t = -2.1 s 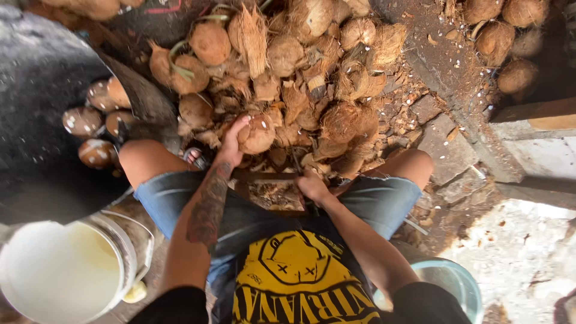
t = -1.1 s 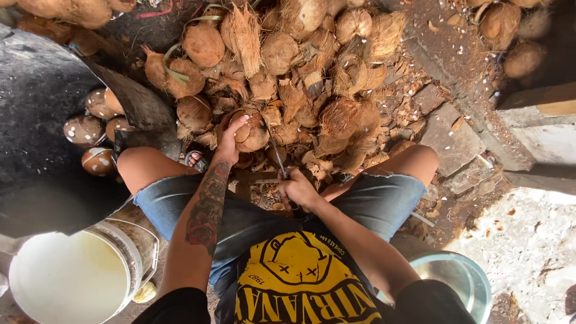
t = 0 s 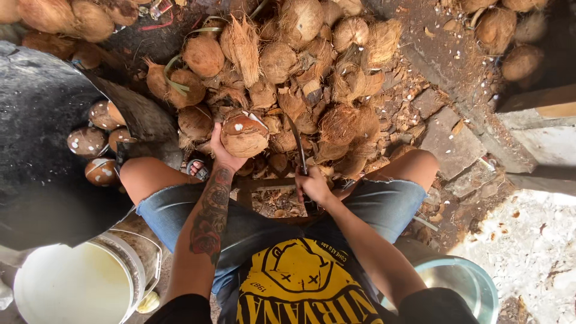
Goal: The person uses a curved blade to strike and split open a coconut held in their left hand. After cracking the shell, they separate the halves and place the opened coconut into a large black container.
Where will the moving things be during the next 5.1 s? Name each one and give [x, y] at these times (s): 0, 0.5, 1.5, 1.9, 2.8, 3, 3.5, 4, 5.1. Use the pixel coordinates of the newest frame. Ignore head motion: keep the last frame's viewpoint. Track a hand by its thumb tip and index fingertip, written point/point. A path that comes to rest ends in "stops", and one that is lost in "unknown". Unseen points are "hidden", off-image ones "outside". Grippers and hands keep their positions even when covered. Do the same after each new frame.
brown coconut: [245, 135] [247, 143] [245, 145] [242, 137] [241, 134] [241, 137] [247, 136] [241, 138] [257, 144]
curved blade with black handle: [299, 150] [320, 146] [280, 160] [272, 154] [291, 136] [327, 136] [284, 154] [297, 171] [296, 174]
left hand: [217, 123]/[239, 117] [231, 128]/[247, 129] [227, 127]/[240, 125] [225, 126]/[238, 122] [222, 127]/[236, 121] [225, 125]/[240, 125] [237, 124]/[241, 132] [225, 127]/[223, 149] [252, 144]/[248, 143]
right hand: [296, 188]/[298, 196] [301, 197]/[305, 197] [282, 190]/[284, 187] [277, 190]/[280, 193] [285, 183]/[283, 180] [302, 189]/[303, 191] [296, 186]/[297, 189] [290, 192]/[290, 191] [293, 219]/[295, 221]

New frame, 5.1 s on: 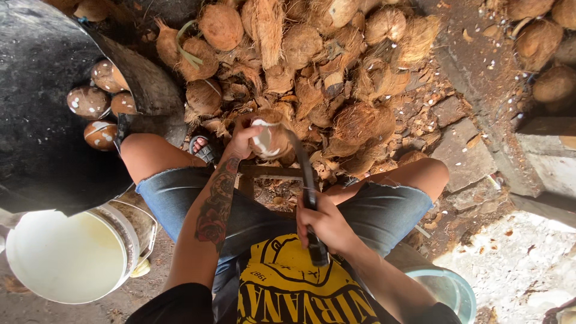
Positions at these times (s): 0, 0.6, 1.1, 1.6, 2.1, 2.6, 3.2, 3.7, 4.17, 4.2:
brown coconut: [267, 135] [254, 125] [260, 127] [254, 122] [264, 136] [256, 126] [256, 128] [259, 132] [259, 131] [263, 134]
curved blade with black handle: [307, 180] [311, 161] [300, 157] [296, 164] [306, 161] [355, 163] [304, 148] [299, 156] [292, 160] [296, 157]
left hand: [262, 135]/[259, 133] [253, 133]/[233, 130] [257, 121]/[257, 128] [244, 120]/[249, 116] [249, 122]/[262, 120] [243, 108]/[258, 114] [242, 108]/[256, 114] [238, 111]/[258, 111] [254, 115]/[261, 122] [257, 117]/[263, 124]
right hand: [298, 226]/[300, 229] [307, 182]/[309, 205] [298, 195]/[301, 201] [292, 220]/[295, 224] [304, 190]/[306, 205] [323, 217]/[330, 203] [303, 193]/[304, 195] [296, 188]/[303, 198] [290, 189]/[293, 184] [291, 187]/[294, 188]

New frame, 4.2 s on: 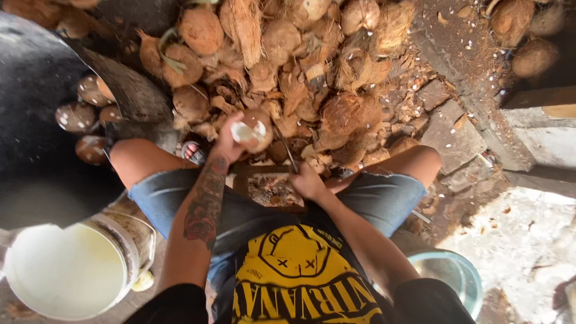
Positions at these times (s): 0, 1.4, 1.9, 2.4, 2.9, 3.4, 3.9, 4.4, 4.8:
curved blade with black handle: [287, 151] [280, 167] [297, 137] [284, 158] [303, 163] [285, 158] [293, 142] [283, 154] [276, 150]
left hand: [245, 114]/[252, 122] [232, 110]/[243, 114] [237, 110]/[248, 106] [253, 121]/[255, 118] [249, 116]/[247, 111] [242, 121]/[249, 115] [229, 115]/[239, 109] [235, 113]/[247, 116] [231, 107]/[247, 105]
right hand: [284, 181]/[288, 182] [290, 203]/[294, 200] [298, 177]/[298, 182] [286, 179]/[290, 196] [290, 189]/[290, 174] [288, 199]/[292, 203] [297, 176]/[299, 187] [282, 186]/[285, 188] [278, 188]/[280, 195]

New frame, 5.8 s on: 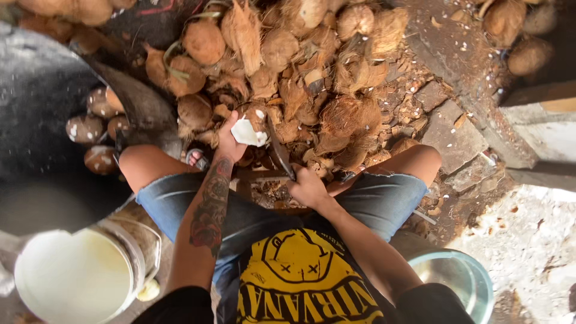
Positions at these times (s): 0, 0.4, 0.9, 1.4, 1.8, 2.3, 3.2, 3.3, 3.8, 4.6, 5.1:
brown coconut: [251, 126] [263, 129] [251, 128] [249, 129] [252, 127] [248, 124] [249, 126] [248, 129] [250, 127] [249, 123] [243, 122]
curved blade with black handle: [281, 153] [293, 171] [288, 157] [302, 183] [282, 152] [297, 146] [295, 164] [286, 152] [295, 159] [286, 152] [298, 149]
left hand: [236, 110]/[251, 110] [265, 125]/[263, 108] [236, 114]/[248, 119] [232, 115]/[248, 118] [234, 115]/[250, 110] [230, 110]/[247, 112] [238, 116]/[246, 115] [245, 121]/[248, 118] [242, 118]/[250, 116] [233, 117]/[244, 106] [225, 111]/[241, 111]
right hand: [284, 189]/[288, 188] [290, 207]/[288, 209] [291, 190]/[297, 193] [292, 209]/[294, 214] [291, 188]/[293, 186] [289, 197]/[293, 200] [282, 179]/[288, 156] [284, 184]/[288, 184] [289, 201]/[290, 203] [282, 189]/[284, 193] [296, 188]/[294, 187]

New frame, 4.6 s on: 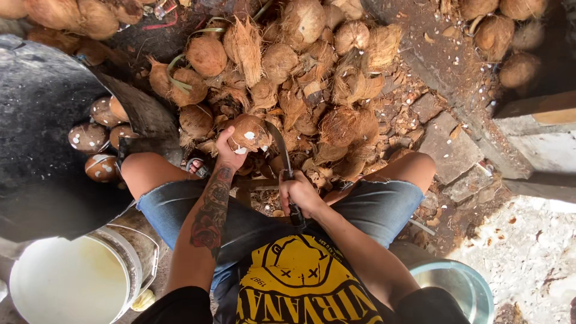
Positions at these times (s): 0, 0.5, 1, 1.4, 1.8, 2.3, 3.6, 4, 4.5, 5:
brown coconut: [248, 134] [243, 133] [250, 136] [244, 133] [244, 139] [247, 137] [248, 143] [248, 147] [244, 139] [247, 142]
curved blade with black handle: [284, 162] [297, 158] [281, 160] [277, 161] [320, 187] [280, 163] [292, 169] [311, 205] [299, 160] [288, 124]
left hand: [233, 128]/[244, 118] [226, 122]/[241, 122] [237, 124]/[247, 125] [236, 123]/[247, 122] [221, 123]/[240, 122] [231, 128]/[246, 126] [228, 126]/[244, 122] [231, 128]/[249, 128] [228, 121]/[251, 118] [228, 126]/[248, 124]
right hand: [280, 198]/[282, 202] [294, 196]/[292, 195] [283, 194]/[287, 192] [279, 201]/[284, 211] [297, 229]/[300, 232] [283, 198]/[288, 198] [294, 210]/[297, 218] [294, 208]/[296, 211] [304, 199]/[308, 212] [279, 141]/[281, 142]

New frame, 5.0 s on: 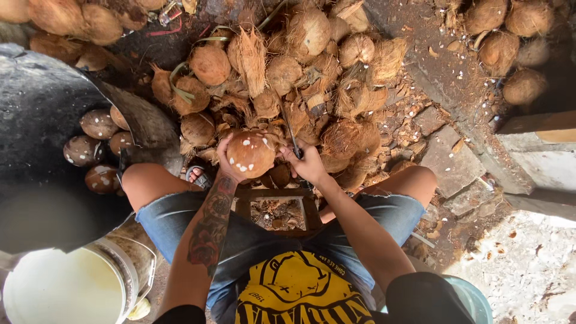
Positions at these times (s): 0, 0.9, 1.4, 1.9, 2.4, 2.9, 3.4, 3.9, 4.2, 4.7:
brown coconut: [250, 154] [268, 148] [254, 156] [244, 150] [244, 147] [249, 152] [250, 155] [246, 155] [246, 154] [258, 153]
curved blade with black handle: [292, 138] [305, 148] [295, 149] [306, 188] [284, 170] [281, 170] [292, 172] [296, 179] [279, 175] [315, 109]
left hand: [232, 139]/[252, 136] [259, 137]/[276, 127] [245, 146]/[253, 141] [221, 136]/[245, 133] [227, 137]/[248, 138] [235, 135]/[256, 140] [232, 133]/[254, 137] [228, 139]/[249, 132] [233, 141]/[249, 132] [258, 152]/[258, 137]
right hand: [283, 155]/[285, 156] [299, 147]/[291, 156] [280, 172]/[281, 157] [300, 212]/[298, 213] [296, 209]/[298, 198] [292, 208]/[295, 200] [295, 197]/[301, 196] [295, 207]/[300, 206] [298, 208]/[297, 200] [318, 146]/[328, 131]

